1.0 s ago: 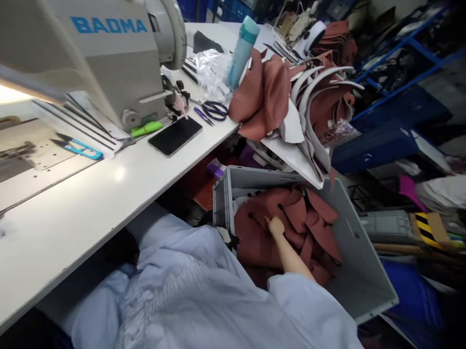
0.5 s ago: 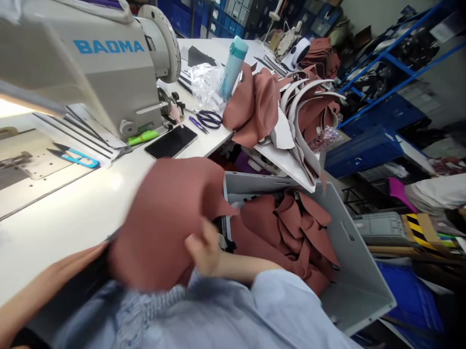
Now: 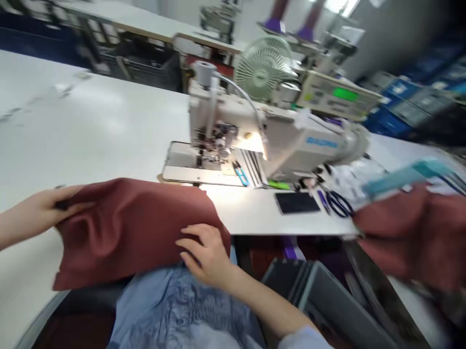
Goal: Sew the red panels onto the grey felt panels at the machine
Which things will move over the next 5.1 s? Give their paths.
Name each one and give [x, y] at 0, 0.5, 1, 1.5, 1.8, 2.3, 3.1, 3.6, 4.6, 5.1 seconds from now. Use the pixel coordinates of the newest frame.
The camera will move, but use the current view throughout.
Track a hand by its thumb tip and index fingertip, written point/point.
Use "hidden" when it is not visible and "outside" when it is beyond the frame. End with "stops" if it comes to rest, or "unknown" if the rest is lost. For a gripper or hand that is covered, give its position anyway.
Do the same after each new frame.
red fabric panel with grey backing: [138, 231] [100, 237] [65, 203] [77, 194] [85, 193] [94, 188] [115, 234] [155, 245] [168, 232] [174, 225]
grey felt panel with two white strips: hidden hidden hidden hidden hidden hidden outside [131, 170] [144, 165] [150, 164]
left hand: [87, 199]/[89, 191] [50, 196]/[62, 175] outside [20, 236]/[54, 220] [40, 252]/[73, 240] outside outside [174, 186]/[183, 179] [179, 188]/[199, 170] [187, 184]/[201, 169]
right hand: [183, 255]/[177, 243] [142, 207]/[135, 197] [127, 148]/[110, 144] [106, 149]/[82, 140] [112, 150]/[103, 135] [135, 150]/[106, 139] [154, 172]/[142, 161] [185, 203]/[173, 198] [190, 202]/[178, 196] [197, 199]/[185, 193]

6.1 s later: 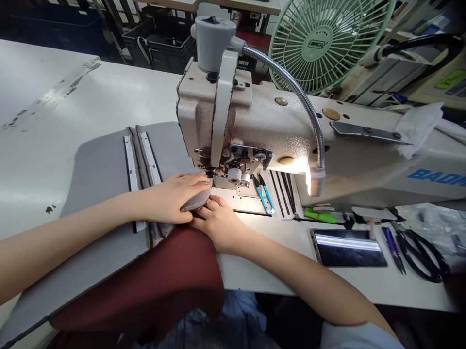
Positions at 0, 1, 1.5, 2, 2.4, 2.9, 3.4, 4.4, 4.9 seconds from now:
red fabric panel with grey backing: [160, 286] [167, 285] [157, 282] [151, 289] [159, 289] [129, 273] [137, 268] [157, 249] [158, 248]
grey felt panel with two white strips: [142, 182] [148, 178] [150, 172] [135, 180] [128, 180] [128, 176] [131, 168] [130, 160] [130, 162]
left hand: [188, 210]/[209, 191] [198, 190]/[203, 193] [166, 199]/[198, 195] [192, 195]/[197, 200] [193, 192]/[201, 193] [203, 189]/[200, 193] [184, 219]/[202, 193] [193, 206]/[211, 188] [192, 206]/[205, 187]
right hand: [202, 230]/[185, 221] [214, 239]/[193, 213] [209, 225]/[193, 205] [200, 240]/[185, 210] [192, 252]/[179, 221] [189, 261]/[183, 236] [187, 240]/[184, 228] [179, 268]/[179, 252] [182, 270]/[178, 253]

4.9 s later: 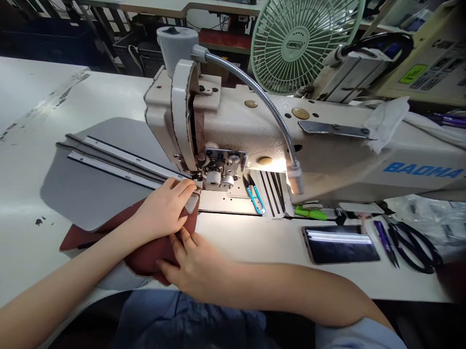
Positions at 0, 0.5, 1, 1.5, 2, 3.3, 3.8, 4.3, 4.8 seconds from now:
red fabric panel with grey backing: [146, 254] [145, 255] [150, 245] [153, 249] [152, 247] [153, 229] [128, 205] [133, 186] [138, 172]
grey felt panel with two white strips: [115, 170] [114, 169] [114, 167] [110, 165] [112, 163] [120, 146] [118, 138] [123, 127] [120, 122]
left hand: [182, 209]/[194, 190] [177, 209]/[199, 190] [185, 200]/[197, 187] [187, 202]/[197, 192] [187, 199]/[198, 194] [177, 193]/[186, 194] [179, 213]/[193, 206] [183, 201]/[195, 198] [187, 192]/[194, 196]
right hand: [171, 275]/[167, 257] [173, 276]/[170, 257] [184, 257]/[172, 247] [185, 255]/[178, 249] [185, 252]/[175, 244] [181, 232]/[172, 213] [173, 251]/[175, 226] [181, 236]/[176, 215] [181, 229]/[180, 205]

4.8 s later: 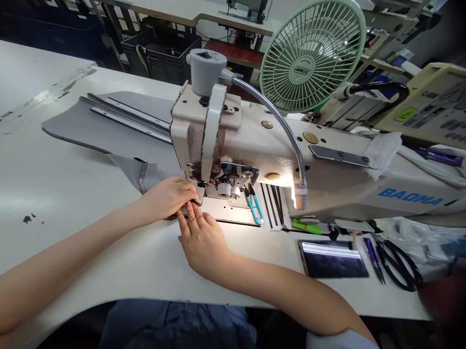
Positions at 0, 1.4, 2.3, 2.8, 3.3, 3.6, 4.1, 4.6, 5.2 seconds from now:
red fabric panel with grey backing: [142, 174] [142, 161] [65, 182] outside outside outside [61, 327] [47, 343] outside
grey felt panel with two white strips: [131, 124] [131, 119] [121, 136] [94, 174] [107, 205] [124, 195] [127, 196] [121, 200] [120, 199]
left hand: [190, 198]/[196, 203] [187, 185]/[190, 191] [114, 209]/[117, 203] unknown
right hand: [180, 235]/[180, 211] [183, 217]/[183, 198] [186, 224]/[169, 212] [161, 207]/[161, 208] [177, 229]/[176, 226] [191, 224]/[188, 220] [222, 210]/[219, 205] [271, 191]/[272, 192] outside

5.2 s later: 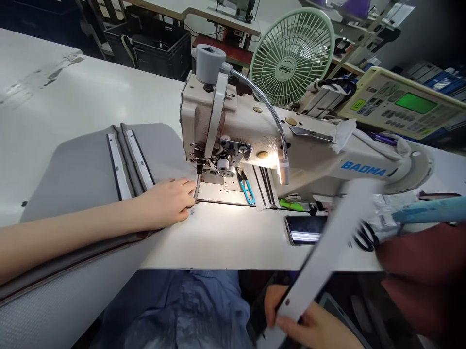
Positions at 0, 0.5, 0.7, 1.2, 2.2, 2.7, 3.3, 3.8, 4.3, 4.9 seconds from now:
red fabric panel with grey backing: [66, 302] [59, 295] [71, 289] [90, 275] [80, 280] [82, 277] [85, 274] [78, 256] [102, 280] [117, 291]
grey felt panel with two white strips: [127, 179] [132, 176] [134, 176] [139, 176] [139, 172] [138, 169] [138, 167] [139, 161] [135, 169] [126, 166]
white plastic strip with black edge: [320, 264] [189, 267] [188, 265] [188, 262] [191, 259] [190, 257] [188, 253] [184, 261] [183, 249] [188, 242]
left hand: [184, 206]/[178, 212] [183, 203]/[175, 206] [183, 202]/[175, 204] [186, 201]/[176, 206] [191, 199]/[181, 201] unknown
right hand: [274, 311]/[270, 315] [192, 219]/[187, 212] [192, 215]/[187, 207] [192, 214]/[188, 211] [195, 208]/[192, 205] [194, 213]/[189, 205] [198, 200]/[192, 193] [176, 230]/[171, 209] [185, 220]/[190, 198] [188, 221]/[191, 203]

